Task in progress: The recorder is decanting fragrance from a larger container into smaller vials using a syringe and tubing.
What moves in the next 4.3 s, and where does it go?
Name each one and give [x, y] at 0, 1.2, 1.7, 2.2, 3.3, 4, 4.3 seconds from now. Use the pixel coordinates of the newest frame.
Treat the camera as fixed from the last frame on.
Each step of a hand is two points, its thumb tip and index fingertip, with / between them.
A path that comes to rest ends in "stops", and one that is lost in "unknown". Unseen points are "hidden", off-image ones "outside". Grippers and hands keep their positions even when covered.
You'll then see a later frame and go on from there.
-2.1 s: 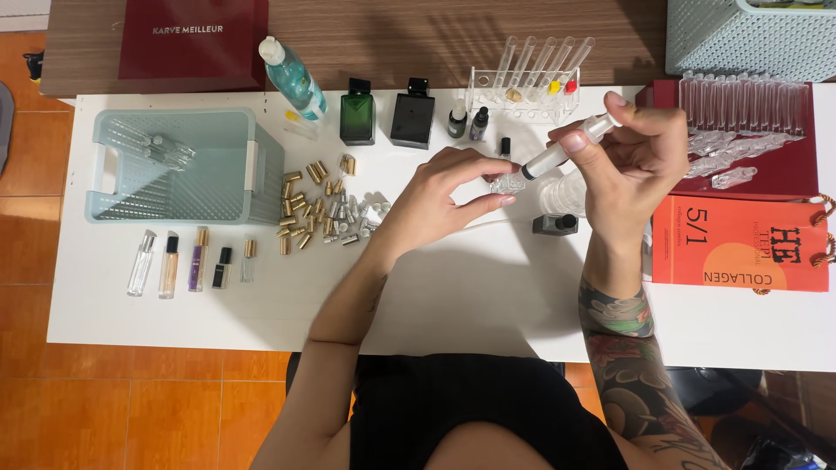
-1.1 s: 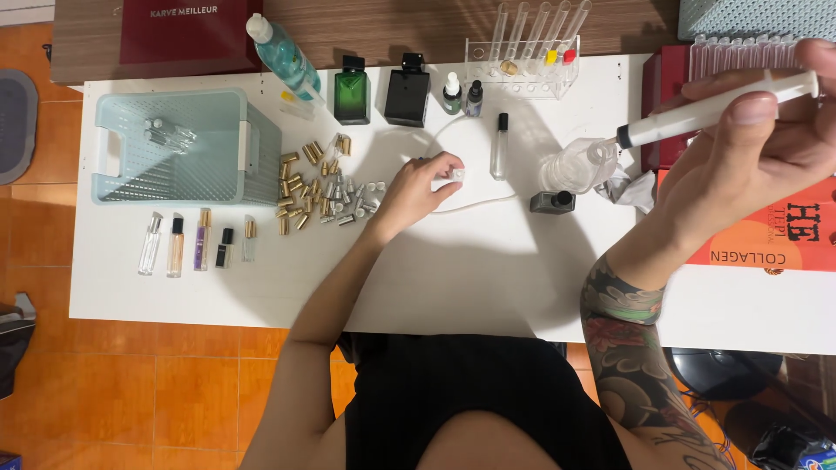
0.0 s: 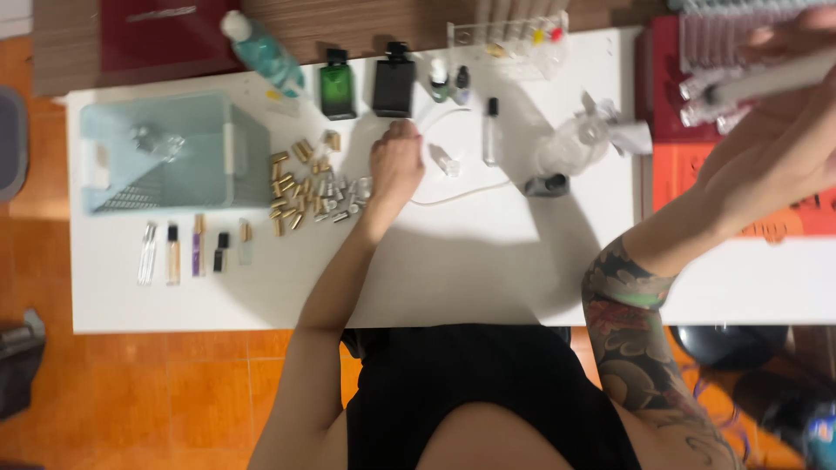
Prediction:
plastic syringe: [771, 82] [708, 190] [642, 157] [553, 153] hidden [655, 223] [714, 211]
clear tubing with blue clamp: [418, 201] [429, 199] [441, 199] [427, 203] [459, 189] [477, 190] [468, 184]
crumpled white tissue: [630, 136] [630, 136] [630, 136] hidden hidden [676, 198] [655, 203]
left hand: [414, 139]/[407, 133] [458, 137]/[447, 137] [461, 161]/[446, 157] [448, 166]/[459, 150] [459, 149]/[451, 143] [479, 145]/[465, 142] [479, 149]/[470, 144]
right hand: outside/[787, 57] [676, 186]/[711, 148] [628, 172]/[684, 138] [542, 165]/[549, 134] [632, 150]/[639, 137] [645, 234]/[682, 203] [690, 221]/[710, 203]

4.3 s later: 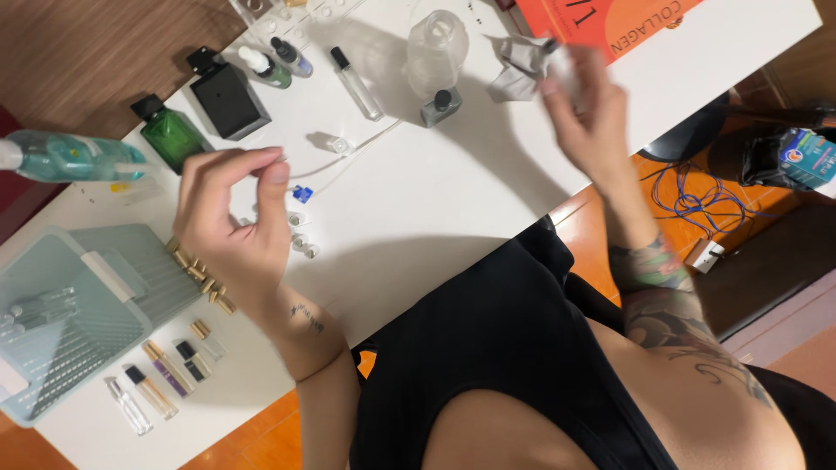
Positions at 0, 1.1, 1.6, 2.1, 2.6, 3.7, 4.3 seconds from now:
plastic syringe: [562, 68] [357, 159] [350, 161] [351, 162] [441, 70] [466, 51] [305, 163]
clear tubing with blue clamp: [302, 195] [241, 221] [238, 221] [284, 199] [274, 170] [277, 180] [210, 236]
left hand: [284, 157]/[271, 158] [280, 188]/[261, 184] [262, 185]/[253, 184] [265, 176]/[262, 181] [260, 170]/[283, 160] [302, 257]/[213, 190] [248, 183]/[290, 152]
right hand: [547, 90]/[554, 62] [344, 179]/[327, 155] [337, 180]/[324, 158] [342, 181]/[332, 156] [422, 78]/[428, 48] [470, 56]/[467, 11] [347, 164]/[350, 131]

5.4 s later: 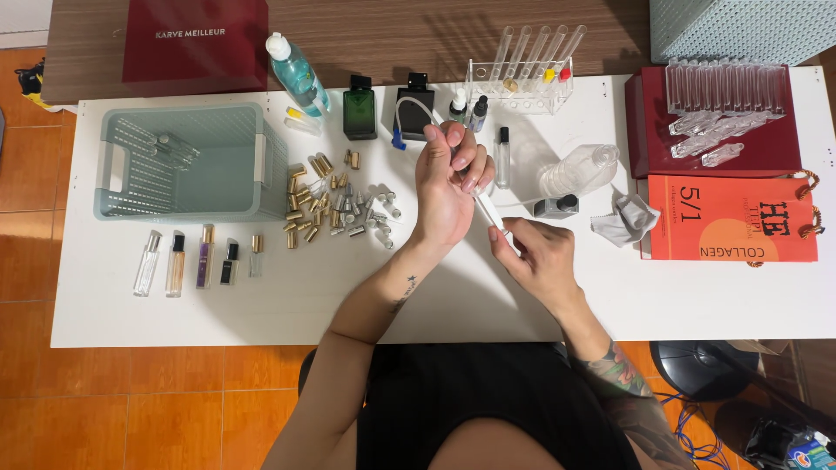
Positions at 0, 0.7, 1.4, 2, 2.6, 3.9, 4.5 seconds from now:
plastic syringe: [473, 191] [478, 197] [534, 192] [643, 135] [610, 127] [605, 163] [626, 173]
clear tubing with blue clamp: [398, 138] [402, 141] [419, 173] [452, 255] [443, 244] [438, 256] [456, 260]
left hand: [424, 128]/[455, 149] [425, 127]/[455, 152] [464, 163]/[506, 134] [511, 178]/[521, 151] [504, 162]/[502, 154] [506, 190]/[508, 191] [460, 168]/[468, 170]
right hand: [493, 229]/[503, 230] [499, 243]/[511, 246] [538, 216]/[535, 180] [689, 124]/[641, 126] [736, 123]/[627, 157] [699, 133]/[622, 186] [663, 206]/[594, 192]

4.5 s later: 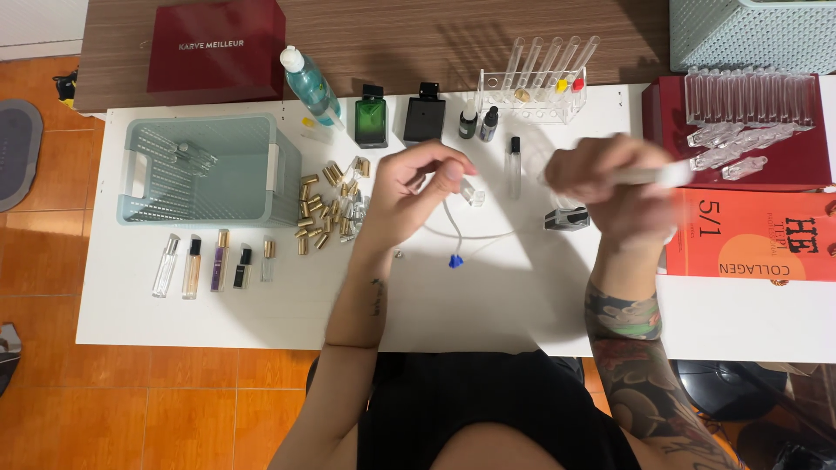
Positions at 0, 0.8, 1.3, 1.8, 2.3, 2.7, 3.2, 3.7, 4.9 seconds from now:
plastic syringe: [627, 176] [477, 212] [493, 207] [491, 205] [489, 207] [493, 190] [493, 182] [511, 186] [726, 125]
clear tubing with blue clamp: [455, 261] [440, 201] [453, 193] [448, 181] [435, 161] [446, 169] [451, 168] [475, 200] [454, 232]
left hand: [460, 169]/[468, 172] [369, 132]/[382, 121] [451, 187]/[458, 143] [445, 173]/[451, 159] [430, 147]/[438, 123] [443, 154]/[449, 148] [449, 155]/[454, 156] [464, 184]/[469, 180] [455, 197]/[451, 174]
right hand: [664, 211]/[595, 196] [468, 224]/[456, 206] [492, 213]/[467, 200] [481, 212]/[462, 201] [486, 216]/[459, 202] [461, 195]/[461, 171] [460, 183]/[458, 182] [482, 190]/[484, 186] [793, 111]/[737, 140]

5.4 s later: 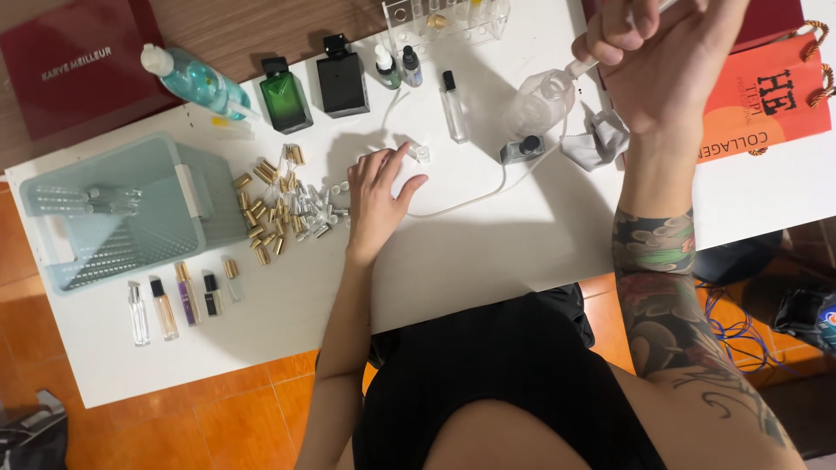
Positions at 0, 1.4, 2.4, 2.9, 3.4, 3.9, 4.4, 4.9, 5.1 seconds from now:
plastic syringe: [627, 26] [620, 8] [504, 81] [502, 90] [489, 109] [486, 114] [486, 115] [486, 114] [487, 106]
small clear glass vial: [417, 151] [431, 126] [442, 163] [438, 166] [435, 173] [430, 182] [427, 189] [423, 196] [417, 191]
left hand: [426, 180]/[406, 145] [438, 151]/[409, 127] [459, 184]/[432, 161] stops
right hand: outside/[656, 63] [636, 8]/outside [491, 86]/[542, 11] [492, 89]/[536, 21] [497, 90]/[525, 52] [497, 91]/[523, 65] [495, 88]/[518, 60] [496, 86]/[519, 57] [499, 80]/[519, 49]

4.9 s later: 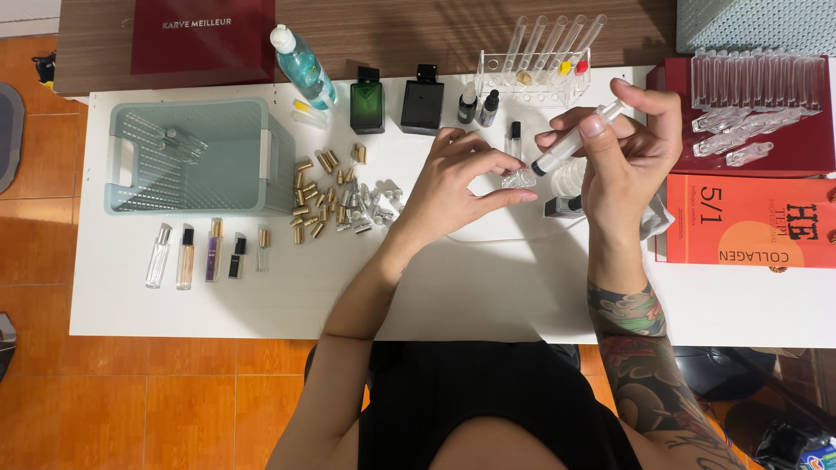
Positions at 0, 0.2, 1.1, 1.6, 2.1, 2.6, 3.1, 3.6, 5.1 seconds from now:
plastic syringe: [575, 138] [577, 132] [748, 120] [737, 119] [754, 124] [766, 123] [688, 134] [579, 146] [535, 160]
small clear glass vial: [519, 179] [521, 171] [448, 171] [460, 169] [461, 183] stops
clear tubing with blue clamp: [455, 239] [455, 239] [455, 239] [455, 239] [455, 239] [429, 205] [451, 212] [422, 155] [449, 182]
left hand: [529, 199]/[514, 171] [527, 195]/[513, 168] [464, 189]/[457, 175] [466, 192]/[458, 178] [455, 138]/[444, 123] [457, 130]/[451, 126] [470, 146]/[460, 139] [465, 148]/[467, 137] [459, 142]/[468, 148]
right hand: [592, 115]/[617, 98] [596, 111]/[618, 92] [800, 126]/[752, 104] [800, 127]/[749, 111] [814, 121]/[762, 113] [828, 116]/[776, 109] [715, 128]/[745, 118] [571, 154]/[577, 134] [517, 167]/[536, 154]

